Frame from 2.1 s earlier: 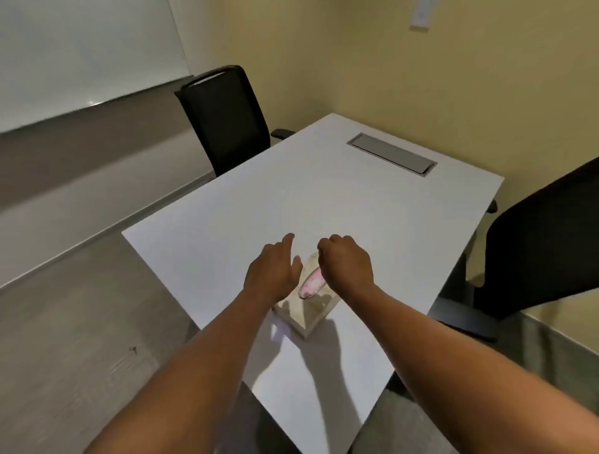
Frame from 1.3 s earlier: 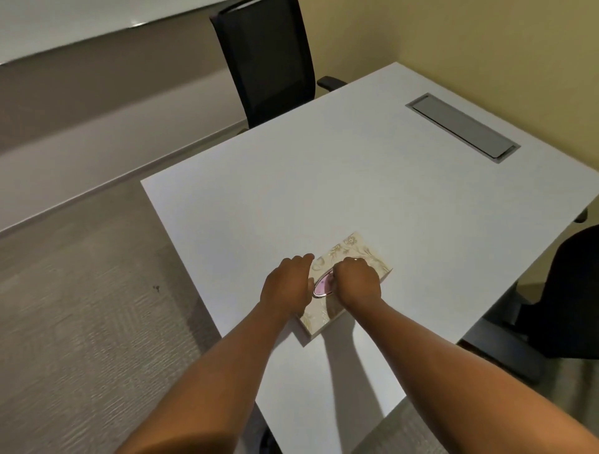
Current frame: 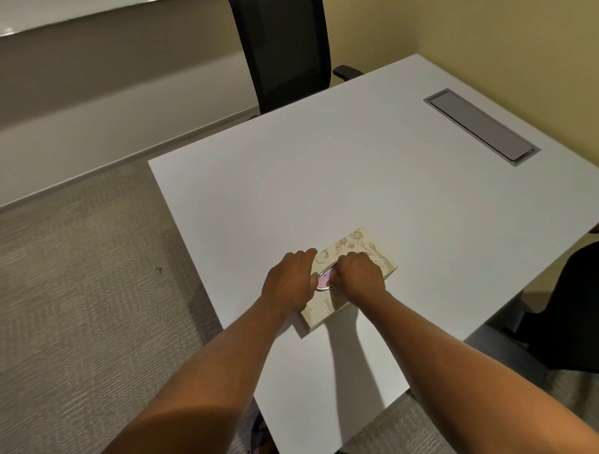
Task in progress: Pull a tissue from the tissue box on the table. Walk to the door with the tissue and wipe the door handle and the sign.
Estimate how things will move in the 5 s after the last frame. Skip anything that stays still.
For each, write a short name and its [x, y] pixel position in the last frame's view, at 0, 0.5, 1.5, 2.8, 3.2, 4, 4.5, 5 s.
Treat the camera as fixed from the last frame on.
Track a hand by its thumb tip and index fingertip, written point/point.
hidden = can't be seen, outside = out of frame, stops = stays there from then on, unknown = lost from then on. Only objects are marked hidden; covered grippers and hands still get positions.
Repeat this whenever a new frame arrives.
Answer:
white tissue: hidden hidden hidden [338, 276] [337, 280] [399, 355] outside outside
left hand: [317, 270]/[314, 248] [326, 270]/[330, 257] [334, 270]/[333, 270] [318, 278]/[318, 267] [310, 296]/[306, 281] [345, 339]/[340, 333] outside/[506, 443] outside
right hand: [337, 273]/[344, 270] [344, 272]/[349, 277] [335, 274]/[342, 278] [349, 268]/[354, 270] [354, 260]/[359, 265] [436, 336]/[428, 323] outside outside

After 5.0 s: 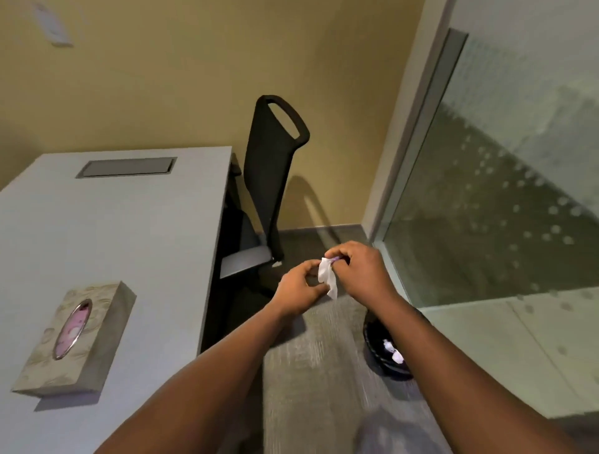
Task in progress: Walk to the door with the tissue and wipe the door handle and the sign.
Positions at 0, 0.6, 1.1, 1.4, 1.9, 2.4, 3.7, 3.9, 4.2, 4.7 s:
white tissue: [328, 276] [464, 296] outside outside outside outside outside hidden hidden outside
left hand: [334, 288]/[330, 267] [457, 298]/[464, 277] outside outside outside outside unknown
right hand: [343, 261]/[330, 258] [488, 290]/[469, 276] [583, 346]/[593, 336] outside outside outside unknown

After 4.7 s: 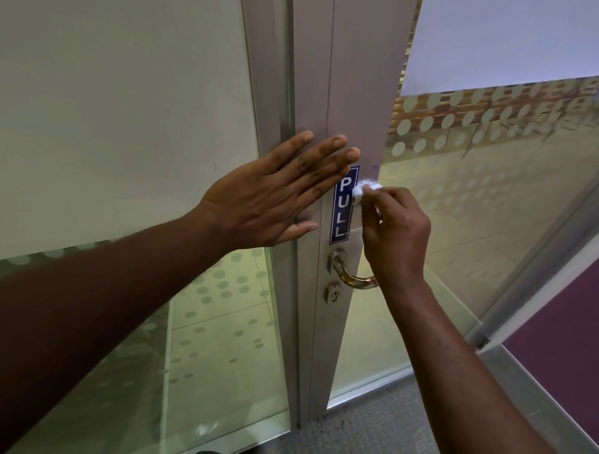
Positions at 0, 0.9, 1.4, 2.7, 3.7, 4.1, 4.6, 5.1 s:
white tissue: [366, 189] [364, 194] [360, 187] [409, 237] [398, 268] [421, 254] [387, 271] [354, 275]
right hand: [366, 199]/[366, 190] [368, 203]/[369, 191] [364, 193]/[366, 181] [412, 236]/[405, 230] [398, 275]/[393, 267] [424, 258]/[421, 247] [390, 276]/[387, 269] [359, 286]/[355, 279]

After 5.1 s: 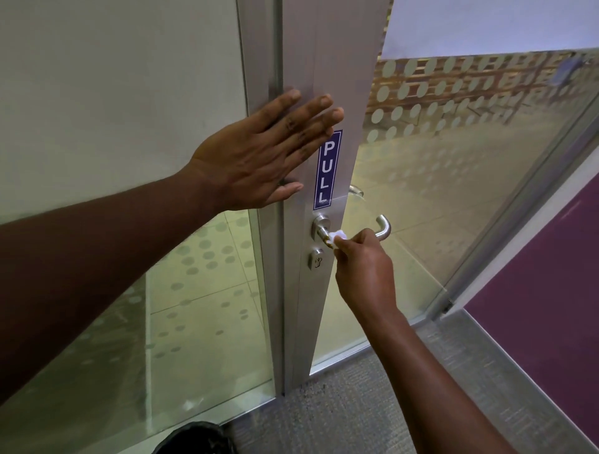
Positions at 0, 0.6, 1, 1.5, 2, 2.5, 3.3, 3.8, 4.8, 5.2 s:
white tissue: [337, 238] [315, 235] [337, 237] [365, 238] hidden hidden [397, 220] [381, 226] [375, 252] [327, 265]
right hand: [342, 247]/[338, 242] [325, 245]/[311, 229] [341, 250]/[323, 244] [382, 241]/[362, 240] [343, 241]/[324, 228] [345, 246]/[325, 236] [406, 230]/[397, 222] [381, 230]/[378, 230] [375, 252]/[377, 247] [332, 265]/[328, 257]

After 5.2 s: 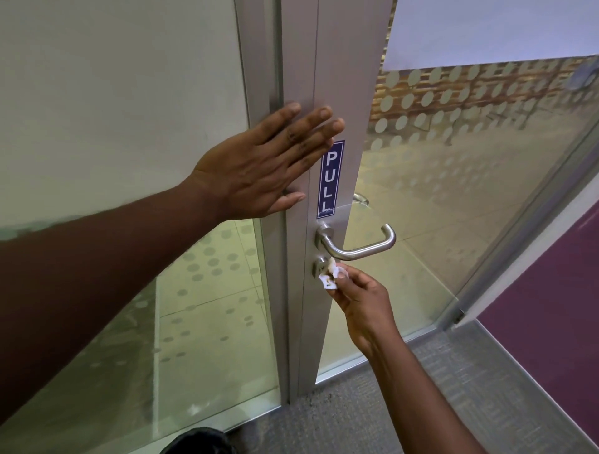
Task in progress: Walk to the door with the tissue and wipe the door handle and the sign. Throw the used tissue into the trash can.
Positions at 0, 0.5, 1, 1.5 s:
white tissue: [330, 274] [310, 293] [246, 366] outside
left hand: [314, 196]/[339, 130] [309, 209]/[334, 144] [218, 359]/[215, 306] outside
right hand: [335, 274]/[332, 266] [314, 290]/[308, 285] [245, 369]/[238, 361] outside

